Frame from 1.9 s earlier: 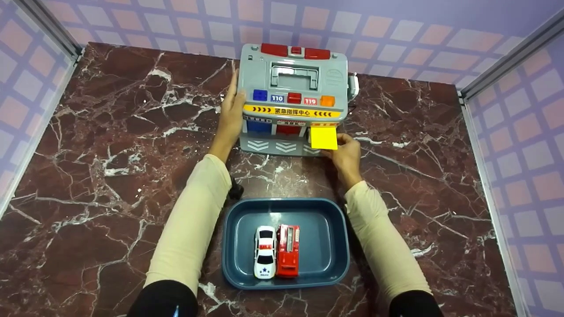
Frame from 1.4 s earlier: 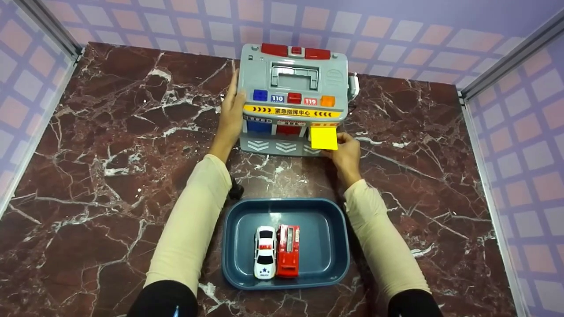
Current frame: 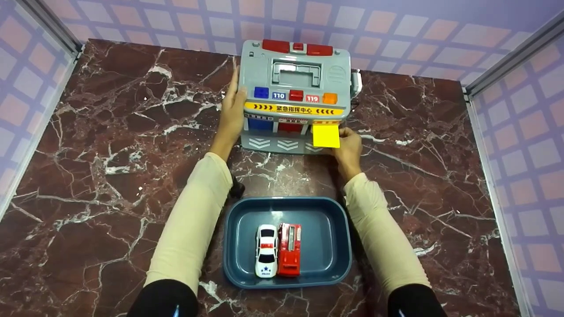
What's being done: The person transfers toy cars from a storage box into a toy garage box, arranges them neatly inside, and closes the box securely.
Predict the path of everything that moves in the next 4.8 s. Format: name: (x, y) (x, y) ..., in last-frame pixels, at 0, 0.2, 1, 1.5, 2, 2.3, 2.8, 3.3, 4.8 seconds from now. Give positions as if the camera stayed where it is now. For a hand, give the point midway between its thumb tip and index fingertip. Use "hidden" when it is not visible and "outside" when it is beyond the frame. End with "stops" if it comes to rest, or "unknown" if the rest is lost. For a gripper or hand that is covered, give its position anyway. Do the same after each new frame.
right hand: (327, 133) (328, 133) (332, 134) (338, 129) (330, 135) (328, 137) (327, 138) (329, 136) (328, 127)

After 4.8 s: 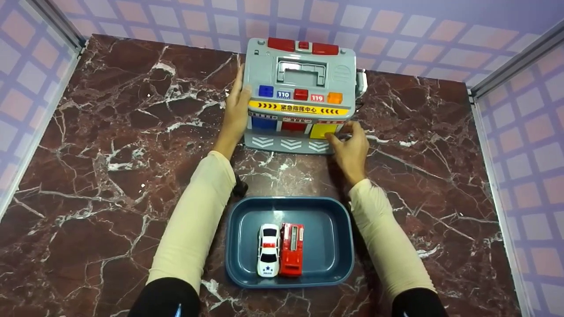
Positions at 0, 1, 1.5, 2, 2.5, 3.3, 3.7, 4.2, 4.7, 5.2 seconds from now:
right hand: (332, 127) (328, 129) (329, 129) (328, 129) (328, 129) (329, 127) (328, 127) (328, 126) (330, 128) (331, 109)

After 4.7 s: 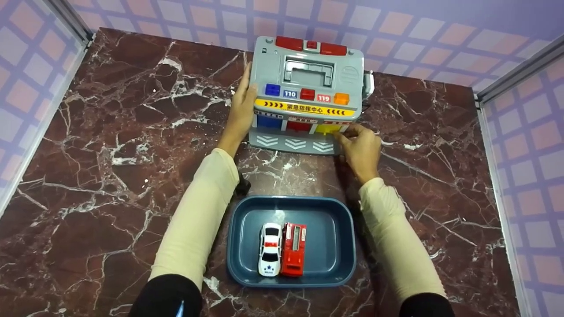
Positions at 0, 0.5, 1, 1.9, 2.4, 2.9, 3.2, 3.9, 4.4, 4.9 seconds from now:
right hand: (335, 128) (337, 110) (299, 98) stops

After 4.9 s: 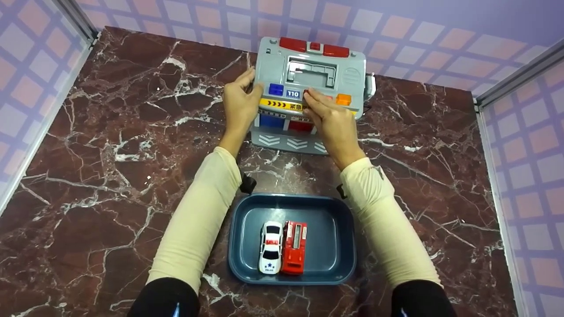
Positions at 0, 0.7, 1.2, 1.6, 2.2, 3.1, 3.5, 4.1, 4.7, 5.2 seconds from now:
right hand: (301, 99) (300, 99) (310, 110) (307, 135) (301, 176) (288, 222) (289, 227) (289, 237) (289, 235) (292, 230)

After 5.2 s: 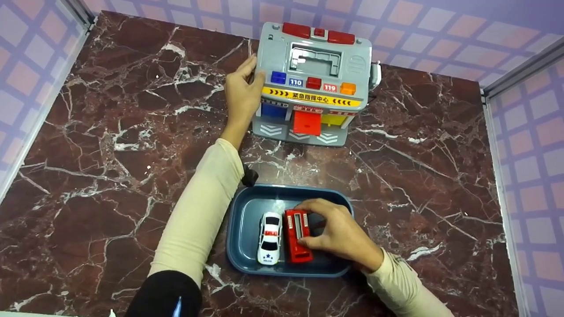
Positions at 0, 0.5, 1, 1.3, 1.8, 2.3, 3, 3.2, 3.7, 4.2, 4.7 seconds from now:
red toy fire truck: (298, 236) (309, 219) (310, 209) (311, 202) (313, 196) (314, 192) (314, 182) (314, 179) (313, 173) (313, 169) (314, 165)
right hand: (293, 221) (306, 201) (309, 193) (311, 186) (314, 178) (315, 173) (316, 164) (316, 160) (314, 154) (315, 150) (314, 148)

